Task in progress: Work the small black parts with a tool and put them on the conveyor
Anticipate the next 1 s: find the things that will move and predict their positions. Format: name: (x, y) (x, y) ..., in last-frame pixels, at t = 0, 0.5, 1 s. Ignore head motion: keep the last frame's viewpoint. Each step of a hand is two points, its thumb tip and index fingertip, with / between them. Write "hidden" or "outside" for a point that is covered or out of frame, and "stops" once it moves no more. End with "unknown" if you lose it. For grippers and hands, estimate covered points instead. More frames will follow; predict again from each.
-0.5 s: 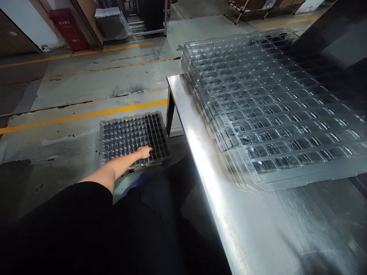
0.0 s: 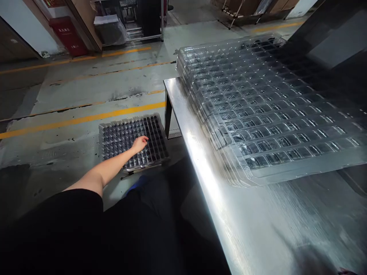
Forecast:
left hand: (151, 139)/(149, 139) (321, 170)/(359, 168) unknown

